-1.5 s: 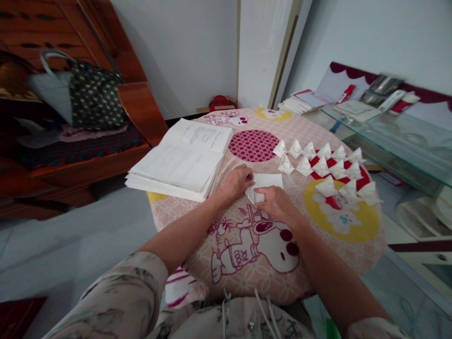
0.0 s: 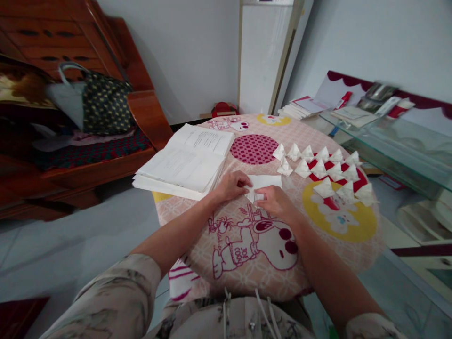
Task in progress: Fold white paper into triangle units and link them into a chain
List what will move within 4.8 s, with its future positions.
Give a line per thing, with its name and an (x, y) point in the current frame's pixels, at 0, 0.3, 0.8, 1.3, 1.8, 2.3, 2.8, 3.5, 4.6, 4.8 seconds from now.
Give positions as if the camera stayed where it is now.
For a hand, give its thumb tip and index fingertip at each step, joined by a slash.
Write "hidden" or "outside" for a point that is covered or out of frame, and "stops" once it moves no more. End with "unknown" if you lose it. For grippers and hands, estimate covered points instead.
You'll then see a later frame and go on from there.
white paper sheet: (261, 186) (262, 187) (262, 186) (260, 186) (258, 185) (258, 186) (256, 186) (253, 185) stops
left hand: (247, 191)/(251, 186) (246, 191)/(251, 188) (247, 191)/(251, 187) (238, 185)/(247, 184) (251, 200)/(258, 199) (251, 207)/(259, 206) (252, 211)/(260, 213) (251, 211)/(263, 206) stops
right hand: (257, 202)/(254, 195) (252, 198)/(246, 200) (267, 210)/(256, 215) (266, 206)/(254, 206) (267, 205)/(256, 195) (274, 208)/(260, 204) (267, 190)/(270, 193) (260, 188)/(261, 192) (264, 184)/(262, 189) (263, 184)/(261, 188)

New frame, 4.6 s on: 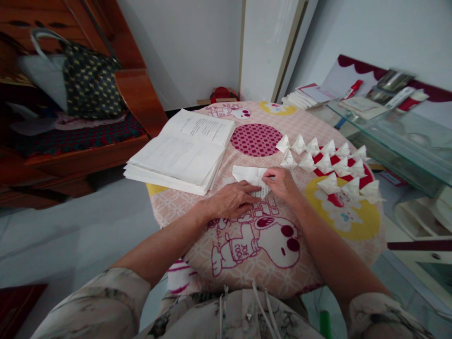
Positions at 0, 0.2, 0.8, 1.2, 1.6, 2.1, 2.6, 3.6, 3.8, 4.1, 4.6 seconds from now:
right hand: (265, 178)/(263, 183) (265, 178)/(262, 182) (264, 178)/(262, 182) (264, 178)/(262, 182) (264, 178)/(262, 182) (264, 178)/(262, 182) (263, 178)/(262, 182) (263, 178)/(262, 182) (263, 178)/(262, 182) (268, 182)/(267, 186) (263, 198)/(264, 199)

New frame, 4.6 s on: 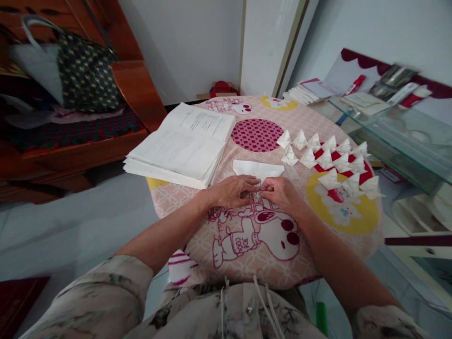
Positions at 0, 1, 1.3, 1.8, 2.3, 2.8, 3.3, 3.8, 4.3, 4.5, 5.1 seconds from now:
left hand: (251, 202)/(263, 191) (251, 202)/(264, 191) (251, 203)/(264, 191) (251, 203)/(262, 191) (253, 203)/(261, 191) (257, 207)/(267, 190) (257, 206)/(266, 190) (256, 206)/(267, 190) (258, 206)/(266, 189) (257, 190)/(260, 170) (247, 178)/(244, 153)
right hand: (263, 194)/(264, 194) (264, 193)/(264, 194) (265, 192)/(265, 193) (277, 181)/(276, 181) (283, 167)/(277, 166) (264, 167)/(259, 165) (266, 165)/(258, 166) (266, 168)/(260, 172) (269, 170)/(263, 171) (274, 170)/(269, 170) (288, 173)/(287, 170)

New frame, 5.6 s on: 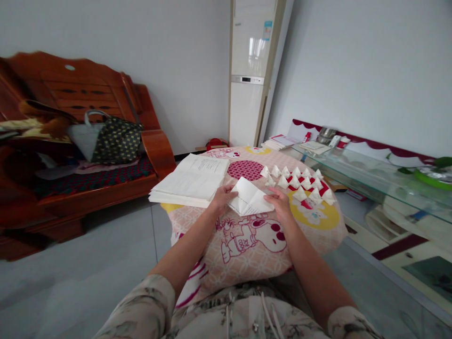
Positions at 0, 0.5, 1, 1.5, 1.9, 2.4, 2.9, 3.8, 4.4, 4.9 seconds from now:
white paper sheet: (249, 197) (246, 196) (248, 195) (257, 187) (240, 192) (243, 195) (244, 196) (249, 196) stops
left hand: (241, 194)/(240, 189) (233, 185)/(229, 190) (233, 181)/(230, 190) (235, 182)/(234, 185) (235, 182)/(236, 190) (244, 188)/(241, 194) (247, 193)/(243, 198) (250, 202)/(248, 192) stops
right hand: (265, 196)/(267, 189) (259, 205)/(258, 193) (264, 200)/(264, 192) (263, 196)/(261, 189) (253, 204)/(244, 199) (247, 204)/(246, 190) (248, 201)/(245, 191) (253, 196)/(249, 198) stops

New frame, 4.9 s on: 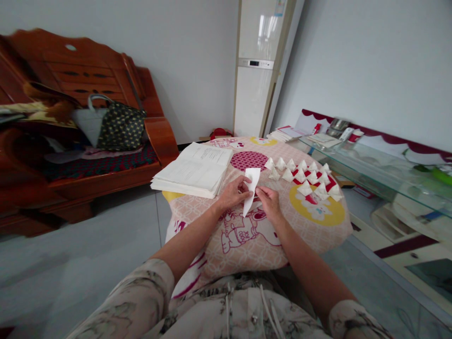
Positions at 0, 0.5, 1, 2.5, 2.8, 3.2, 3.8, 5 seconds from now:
left hand: (252, 194)/(251, 184) (253, 194)/(250, 184) (255, 194)/(252, 185) (231, 175)/(225, 182) (231, 173)/(230, 173) (256, 167)/(258, 161) (256, 165)/(257, 166) (257, 162)/(256, 165)
right hand: (256, 189)/(251, 193) (256, 188)/(254, 195) (255, 191)/(254, 196) (279, 172)/(278, 162) (270, 168)/(268, 170) (264, 167)/(261, 171) stops

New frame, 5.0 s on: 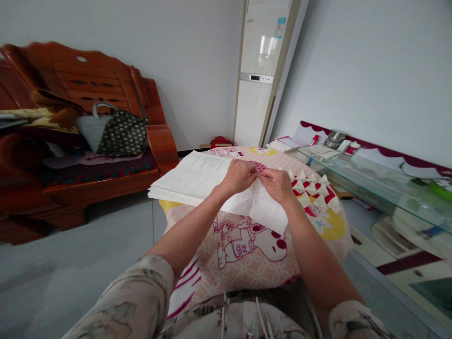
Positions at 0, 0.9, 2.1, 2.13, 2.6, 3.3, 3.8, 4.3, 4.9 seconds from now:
white paper sheet: (254, 201) (256, 212) (254, 212) (254, 212) (253, 212) (252, 212) (252, 212) (239, 211) (238, 210)
left hand: (256, 174)/(255, 177) (246, 201)/(251, 196) stops

